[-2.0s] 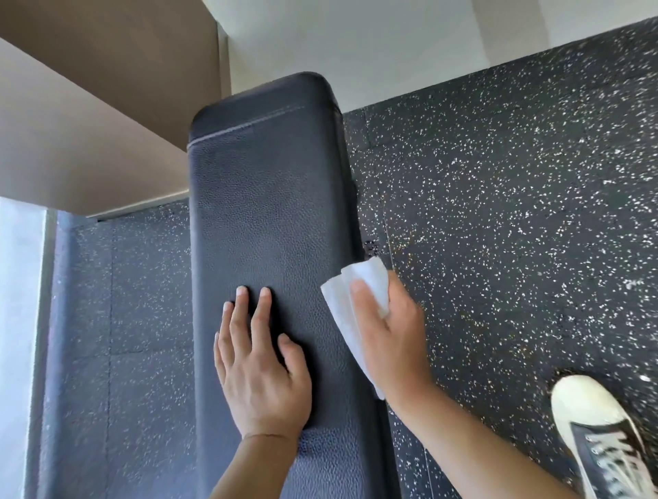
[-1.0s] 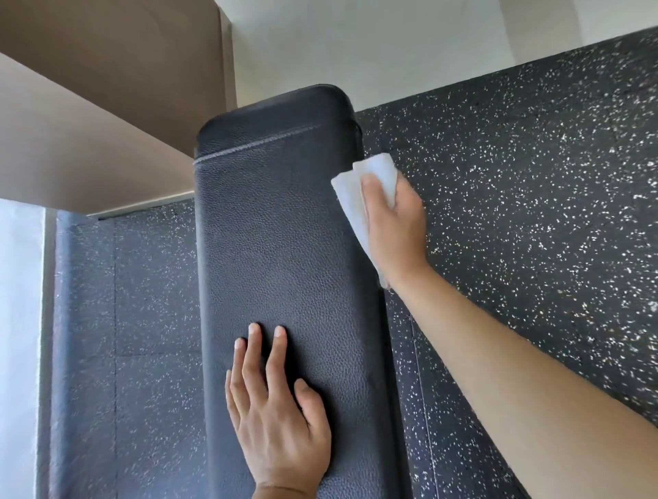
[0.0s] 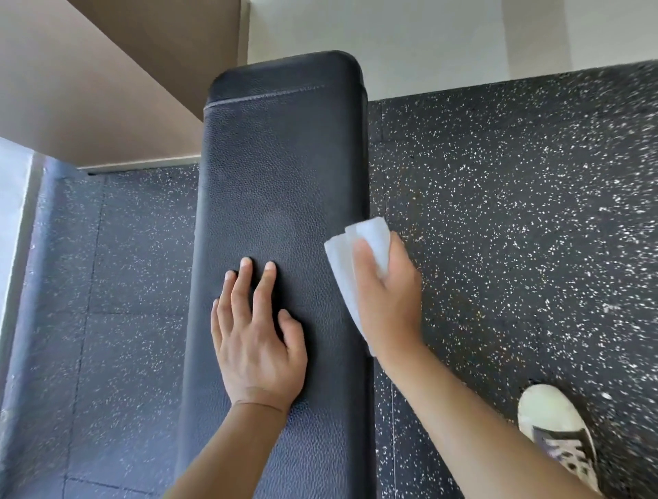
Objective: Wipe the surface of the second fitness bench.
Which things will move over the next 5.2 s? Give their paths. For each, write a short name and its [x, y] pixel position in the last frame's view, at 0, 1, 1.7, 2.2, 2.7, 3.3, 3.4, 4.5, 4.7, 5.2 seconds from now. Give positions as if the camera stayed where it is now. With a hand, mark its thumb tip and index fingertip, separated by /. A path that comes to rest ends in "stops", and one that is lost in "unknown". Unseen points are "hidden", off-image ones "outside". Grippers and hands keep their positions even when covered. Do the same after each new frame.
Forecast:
white cleaning wipe: [356, 263] outside outside outside outside outside outside outside outside outside
left hand: [279, 314]/[264, 268] outside/[298, 441] outside/[298, 440] outside/[298, 443] outside outside outside outside outside outside
right hand: [361, 244]/[361, 249] outside outside [376, 489]/[368, 463] outside outside outside outside outside outside

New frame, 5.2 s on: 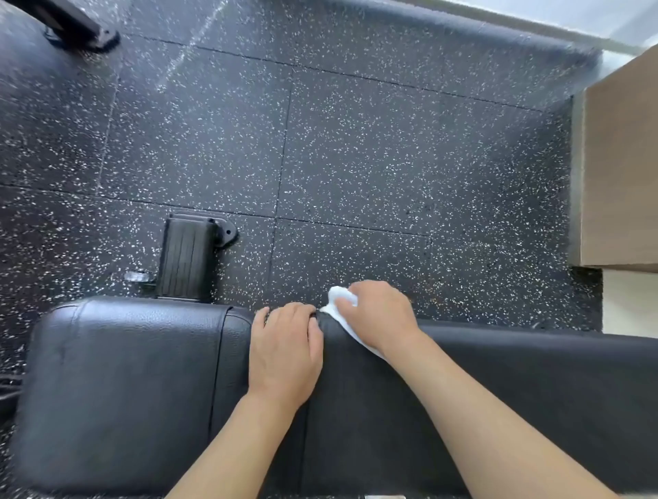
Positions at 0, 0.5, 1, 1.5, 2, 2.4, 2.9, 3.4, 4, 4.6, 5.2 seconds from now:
white cleaning wipe: [342, 311] [455, 318] [404, 310] [508, 321] [477, 319] [403, 314] [549, 329] [535, 325] [491, 320] [496, 319] [598, 325]
left hand: [309, 319]/[313, 320] [383, 316]/[372, 321] [395, 313]/[386, 340] [395, 318]/[383, 329] [395, 315]/[385, 332] [396, 316]/[388, 334] [481, 322]/[464, 340] [479, 325]/[465, 340] [477, 323]/[460, 329] [476, 322]/[461, 329] [482, 323]/[461, 328]
right hand: [337, 299]/[360, 314] [453, 309]/[467, 322] [397, 302]/[404, 308] [495, 316]/[514, 325] [466, 311]/[483, 321] [396, 305]/[416, 314] [547, 318]/[564, 330] [528, 317]/[547, 327] [488, 312]/[503, 319] [491, 313]/[510, 320] [598, 315]/[613, 327]

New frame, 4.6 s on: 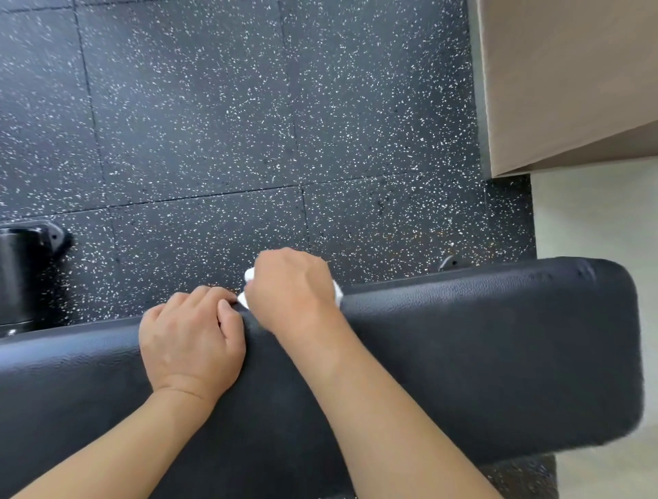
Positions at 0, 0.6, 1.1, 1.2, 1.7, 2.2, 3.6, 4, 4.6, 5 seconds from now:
white cleaning wipe: [262, 290] [427, 264] [482, 259] [545, 251] [533, 261] [565, 252] [599, 284] [464, 370] [477, 304] [509, 326]
left hand: [220, 303]/[229, 311] [224, 304]/[231, 310] [350, 287]/[338, 316] [409, 275]/[390, 301] [457, 266]/[439, 293] [456, 269]/[436, 279] [456, 267]/[434, 287] [453, 299]/[434, 284] [363, 361]/[370, 306] [362, 360]/[368, 305]
right hand: [267, 282]/[274, 290] [427, 251]/[443, 264] [478, 249]/[487, 256] [537, 242]/[549, 248] [544, 254]/[556, 270] [569, 244]/[582, 258] [598, 286]/[607, 303] [459, 377]/[474, 391] [477, 304]/[486, 297] [515, 325]/[516, 315]

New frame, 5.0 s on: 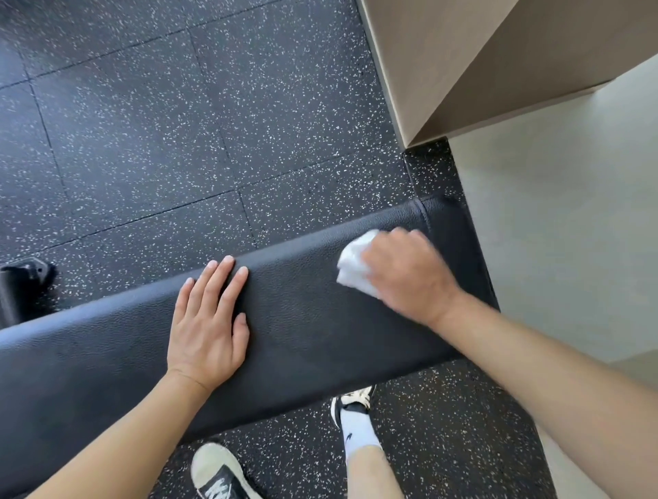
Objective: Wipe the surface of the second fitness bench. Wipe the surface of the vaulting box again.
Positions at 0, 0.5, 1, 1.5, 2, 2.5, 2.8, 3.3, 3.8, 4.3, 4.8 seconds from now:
white cleaning wipe: [360, 264] [267, 334] [238, 484] hidden hidden hidden hidden hidden hidden hidden hidden
left hand: [239, 312]/[237, 266] [239, 313]/[240, 270] outside/[28, 462] unknown
right hand: [364, 263]/[366, 255] [267, 342]/[275, 342] [227, 488]/[265, 469] unknown

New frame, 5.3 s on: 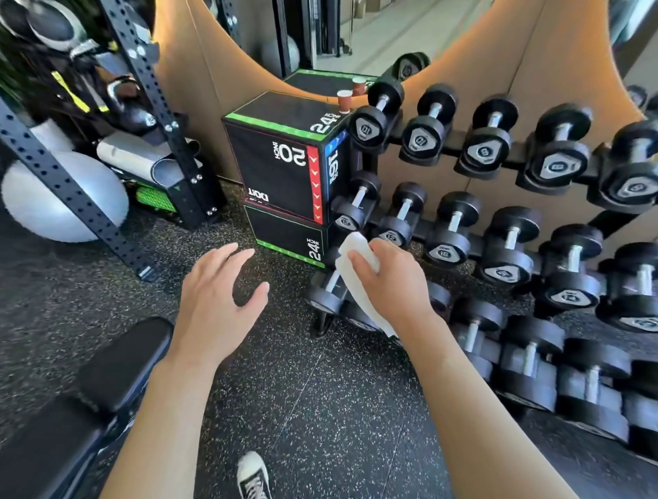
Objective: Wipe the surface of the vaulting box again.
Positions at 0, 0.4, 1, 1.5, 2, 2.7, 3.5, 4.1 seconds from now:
white cleaning wipe: [357, 274] [269, 228] [203, 194] [237, 144] [256, 115] [256, 106] [279, 105] [284, 123]
left hand: [263, 282]/[251, 250] [185, 234]/[181, 206] [131, 203]/[129, 183] [183, 145]/[181, 131] [211, 114]/[210, 103] [222, 95]/[225, 89] [259, 101]/[263, 97] [278, 113]/[281, 112]
right hand: [356, 252]/[380, 270] [271, 209]/[285, 225] [206, 179]/[217, 189] [240, 132]/[251, 140] [259, 106]/[266, 111] [257, 98]/[262, 104] [280, 100]/[283, 104] [296, 116]/[293, 119]

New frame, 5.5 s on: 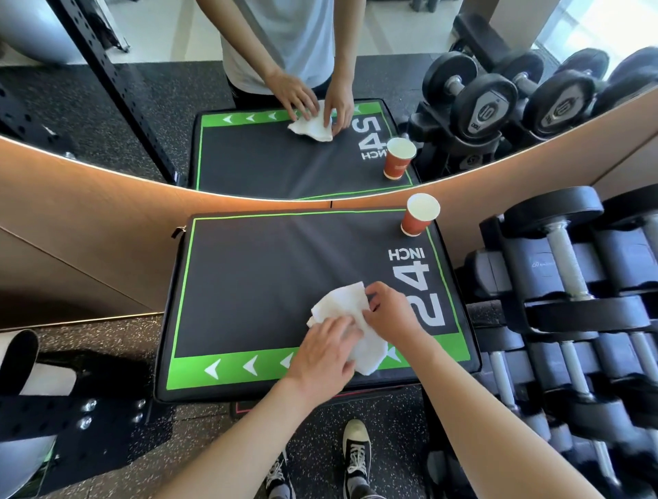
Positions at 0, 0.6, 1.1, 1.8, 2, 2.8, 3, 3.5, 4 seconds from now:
white cleaning wipe: [347, 322] [364, 311] [391, 306] [345, 309] [314, 314] [288, 296] [267, 249] [261, 324] [255, 311]
left hand: [350, 362]/[359, 336] [385, 359]/[380, 333] [397, 343]/[400, 326] [309, 336]/[322, 337] [279, 344]/[290, 342] [265, 311]/[281, 296] [229, 255]/[249, 240] [246, 362]/[260, 340] [251, 339]/[251, 304]
right hand: [367, 312]/[366, 300] [398, 290]/[391, 279] [424, 312]/[425, 300] [352, 346]/[351, 321] [348, 351]/[327, 326] [316, 293]/[307, 288] [302, 258]/[284, 249] [295, 355]/[282, 342] [269, 328]/[264, 301]

